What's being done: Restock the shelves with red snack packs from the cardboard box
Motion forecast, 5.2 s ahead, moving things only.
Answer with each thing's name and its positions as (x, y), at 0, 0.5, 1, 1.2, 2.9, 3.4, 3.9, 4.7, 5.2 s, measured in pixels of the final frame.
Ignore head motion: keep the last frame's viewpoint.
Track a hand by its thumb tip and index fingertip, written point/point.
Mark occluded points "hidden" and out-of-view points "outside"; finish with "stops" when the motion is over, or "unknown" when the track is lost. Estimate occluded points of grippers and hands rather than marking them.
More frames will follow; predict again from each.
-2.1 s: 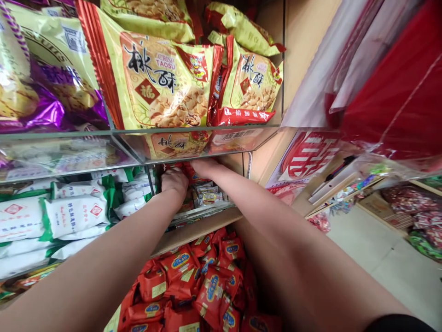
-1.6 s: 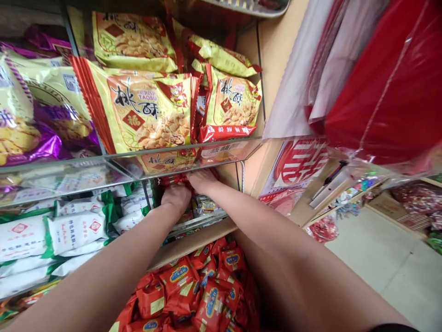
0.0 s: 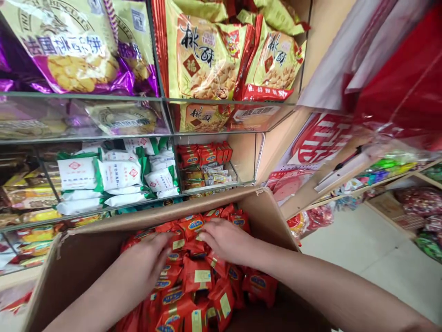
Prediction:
cardboard box: (180, 272) (180, 272) (180, 272) (180, 272) (189, 271) (205, 291) (212, 292) (213, 299) (191, 301)
red snack pack: (193, 226) (184, 242) (204, 205) (211, 211) (186, 244) (186, 280) (203, 268) (212, 283) (194, 271)
left hand: (169, 253)/(176, 248) (190, 244)/(181, 245) (196, 206)/(201, 199) (197, 210)/(198, 210) (172, 235)/(176, 232) (168, 258)/(175, 259) (179, 250)/(185, 253) (191, 274)/(196, 272) (173, 262)/(172, 272)
right hand: (205, 240)/(207, 246) (192, 236)/(195, 238) (224, 184)/(223, 201) (229, 190)/(227, 207) (286, 244)/(288, 245) (300, 267)/(303, 266) (293, 253)/(289, 242) (290, 252)/(282, 234) (266, 245)/(256, 228)

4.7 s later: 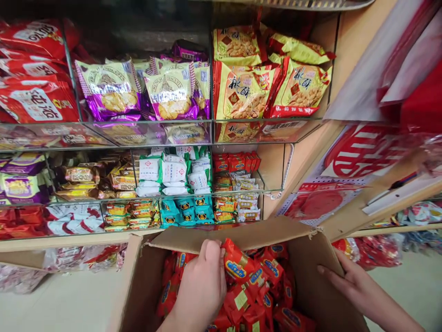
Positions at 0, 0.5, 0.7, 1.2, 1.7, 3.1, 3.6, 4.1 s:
cardboard box: (235, 290) (215, 286) (216, 275) (214, 264) stops
red snack pack: (236, 264) (222, 254) (216, 236) (208, 227) (241, 249) (221, 163) (219, 162) (223, 167)
left hand: (219, 253)/(223, 253) (205, 243)/(204, 250) (203, 226)/(202, 234) (199, 224)/(198, 229) (232, 241)/(230, 255) unknown
right hand: (320, 264)/(312, 246) (292, 252)/(283, 235) (287, 251)/(279, 232) (284, 247)/(280, 228) (254, 233)/(250, 249) (224, 167)/(223, 161) (221, 170)/(222, 159) (231, 275)/(228, 261)

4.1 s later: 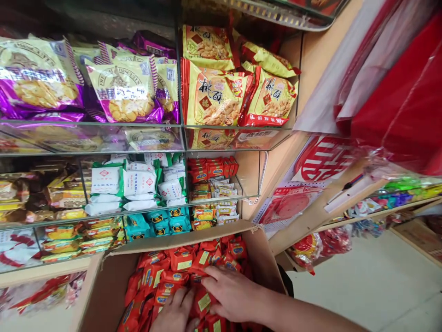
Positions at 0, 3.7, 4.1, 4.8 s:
red snack pack: (202, 301) (218, 171) stops
red snack pack: hidden hidden (213, 275) (216, 287)
right hand: (208, 300)/(206, 282) (209, 198)/(210, 201) (226, 256)/(226, 264) (240, 260)/(238, 271)

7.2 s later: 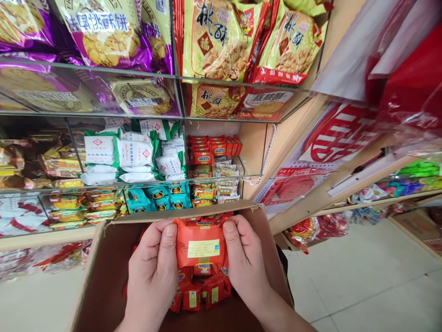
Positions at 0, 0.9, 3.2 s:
red snack pack: (201, 243) (194, 253) (212, 157)
left hand: (180, 228)/(180, 224) (190, 256)/(193, 222) (198, 276)/(210, 267)
right hand: (227, 222)/(220, 236) (210, 235)/(212, 252) (207, 164)/(212, 146)

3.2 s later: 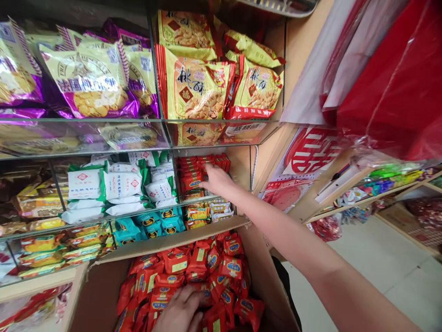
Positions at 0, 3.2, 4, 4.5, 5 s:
right hand: (200, 186)/(203, 168) (196, 189)/(195, 179) (191, 190)/(196, 174) (202, 280)/(202, 257) (195, 282)/(189, 270)

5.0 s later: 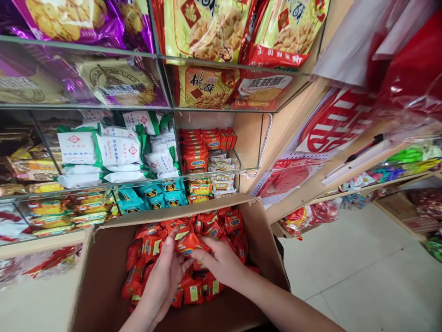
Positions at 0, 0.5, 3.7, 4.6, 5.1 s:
red snack pack: (190, 244) (195, 255) (196, 162) stops
red snack pack: hidden hidden (211, 259) (203, 249) (206, 251)
left hand: (174, 237)/(180, 227) (179, 240)/(187, 239) (210, 276)/(215, 262) (187, 240)/(184, 243) (190, 246)/(189, 242)
right hand: (194, 250)/(188, 240) (212, 231)/(209, 247) (215, 251)/(211, 250) (220, 224)/(215, 234) (224, 223)/(223, 238)

